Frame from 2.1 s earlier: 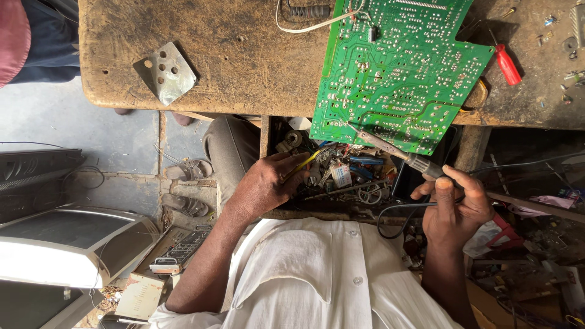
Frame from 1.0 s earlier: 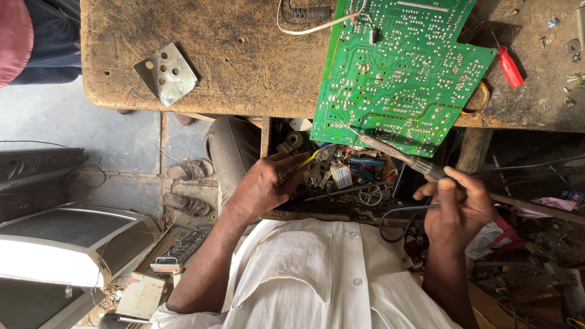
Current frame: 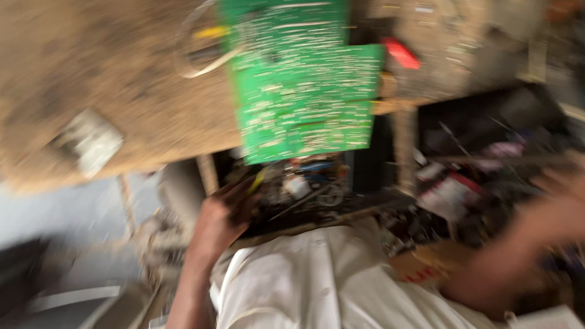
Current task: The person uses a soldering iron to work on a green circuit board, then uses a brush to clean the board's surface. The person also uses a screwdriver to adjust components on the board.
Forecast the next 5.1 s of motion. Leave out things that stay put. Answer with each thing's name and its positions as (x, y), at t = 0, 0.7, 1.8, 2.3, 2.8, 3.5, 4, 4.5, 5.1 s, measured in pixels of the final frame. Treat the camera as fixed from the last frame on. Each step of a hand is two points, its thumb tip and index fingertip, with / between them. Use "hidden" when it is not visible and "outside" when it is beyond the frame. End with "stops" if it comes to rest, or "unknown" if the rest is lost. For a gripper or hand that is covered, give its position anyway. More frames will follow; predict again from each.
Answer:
red-handled screwdriver: (399, 51) (399, 51) (399, 51) (399, 51) (412, 49) (300, 191) (357, 167) (352, 164) (325, 166)
thin yellow tool: (257, 182) (262, 182) (301, 185) (276, 195) stops
left hand: (255, 199)/(257, 177) (264, 195)/(262, 177) (283, 193)/(269, 163) (278, 189)/(262, 156) (278, 189)/(262, 156) (273, 204)/(274, 184) (269, 197)/(266, 183) (271, 184)/(258, 192) (279, 189)/(264, 160)
right hand: (573, 160)/outside (497, 97)/(508, 85) (337, 185)/(340, 177) (421, 79)/(432, 66) (429, 65)/(434, 57) (311, 196)/(309, 182) (363, 165)/(359, 160) (341, 161)/(351, 151) (309, 160)/(322, 155)

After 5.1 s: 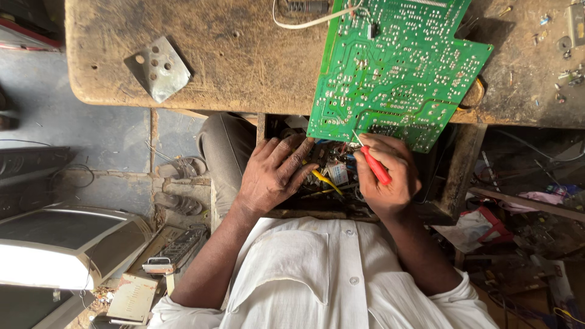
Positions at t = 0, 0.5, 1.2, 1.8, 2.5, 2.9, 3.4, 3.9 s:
red-handled screwdriver: (373, 161) (368, 157) (359, 147) (343, 138) (517, 116) (523, 89) (532, 83) (532, 83)
left hand: (313, 170)/(309, 137) (315, 170)/(308, 136) (319, 170)/(310, 136) (320, 170)/(314, 133) (308, 167)/(301, 135) (304, 165)/(297, 133) (314, 168)/(306, 134) (318, 166)/(311, 131)
right hand: (356, 150)/(373, 148) (354, 145)/(371, 145) (347, 132)/(362, 134) (336, 122)/(349, 124) (486, 109)/(498, 110) (516, 100)/(538, 89) (575, 151)/outside outside

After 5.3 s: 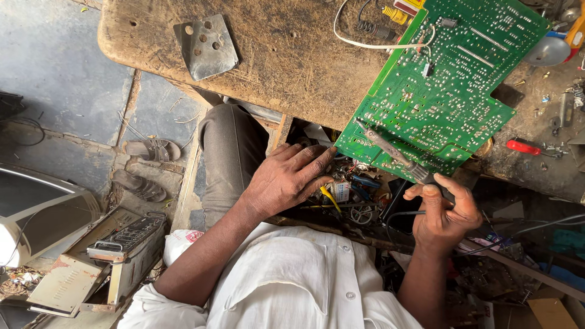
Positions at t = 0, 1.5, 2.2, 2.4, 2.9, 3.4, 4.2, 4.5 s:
soldering iron: (418, 172) (416, 173) (413, 171) (414, 173) (409, 173) (413, 174) (409, 173) (430, 184)
right hand: (430, 186)/(435, 178) (426, 187)/(433, 179) (424, 186)/(431, 178) (424, 186)/(431, 179) (420, 186)/(426, 178) (423, 187)/(429, 179) (421, 186)/(426, 179) (445, 197)/(445, 191)

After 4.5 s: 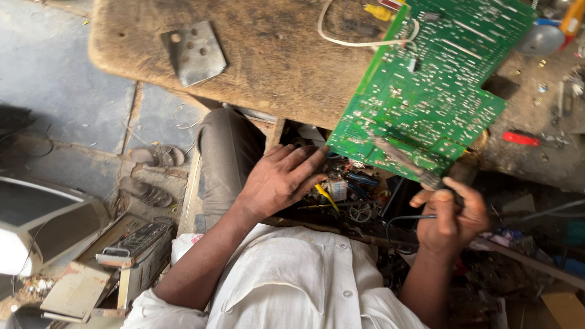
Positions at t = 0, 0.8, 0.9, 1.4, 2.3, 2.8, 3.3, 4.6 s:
soldering iron: (429, 179) (564, 186) (556, 176) (577, 176) stops
red-handled screwdriver: (525, 139) (525, 139) (525, 139) (512, 137) (552, 162) (529, 155) (525, 152) (521, 142)
left hand: (323, 178)/(324, 147) (297, 173)/(299, 143) (296, 173)/(298, 143) (294, 172)/(295, 141) stops
right hand: (446, 192)/(446, 185) (549, 198)/(563, 198) (536, 186)/(553, 185) (493, 146)/(501, 131) (500, 151)/(522, 139) (487, 151)/(505, 146) (484, 150)/(504, 147) (483, 144)/(507, 140)

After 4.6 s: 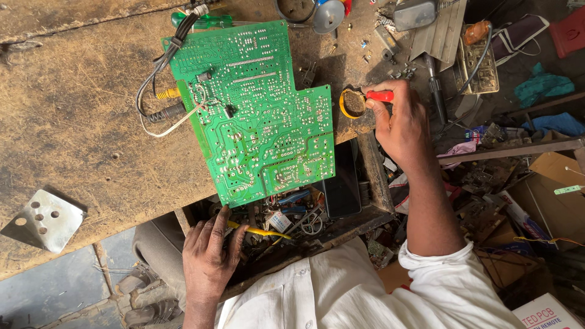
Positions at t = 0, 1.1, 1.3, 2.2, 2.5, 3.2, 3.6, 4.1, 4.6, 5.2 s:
red-handled screwdriver: (377, 95) (395, 94) (407, 108) (289, 180) (280, 181) (260, 182) (261, 185) (263, 189) (261, 195) (262, 194)
left hand: (245, 230)/(225, 207) (246, 227)/(227, 205) (247, 226)/(228, 205) (265, 219)/(246, 193) stops
right hand: (370, 101)/(383, 88) (386, 96)/(398, 85) (400, 112)/(403, 103) (302, 186)/(299, 176) (291, 189)/(288, 175) (272, 186)/(267, 179) (277, 185)/(270, 182) (271, 188)/(269, 180) (272, 192)/(269, 182) (279, 193)/(273, 181)

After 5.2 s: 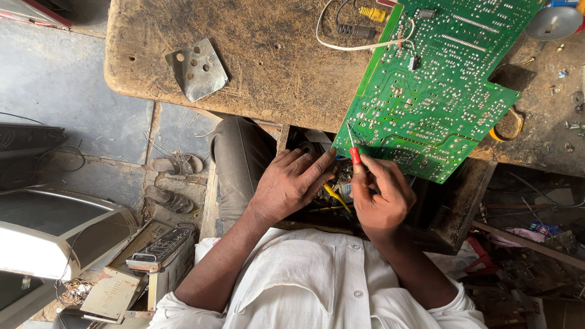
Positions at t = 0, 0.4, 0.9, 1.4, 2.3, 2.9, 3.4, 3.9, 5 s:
soldering iron: outside outside outside outside (442, 183) (425, 168) stops
red-handled screwdriver: (356, 156) (348, 162) (527, 133) (550, 125) stops
left hand: (330, 179)/(332, 149) (322, 179)/(324, 150) (312, 175)/(313, 147) (328, 176)/(331, 145) (334, 178)/(338, 146) stops
right hand: (359, 166)/(364, 152) (347, 167)/(355, 156) (540, 153)/(550, 146) (581, 185)/outside (472, 194)/(472, 188) (448, 178)/(451, 171) (445, 177)/(447, 172) (444, 175)/(448, 168) (449, 180)/(453, 171)

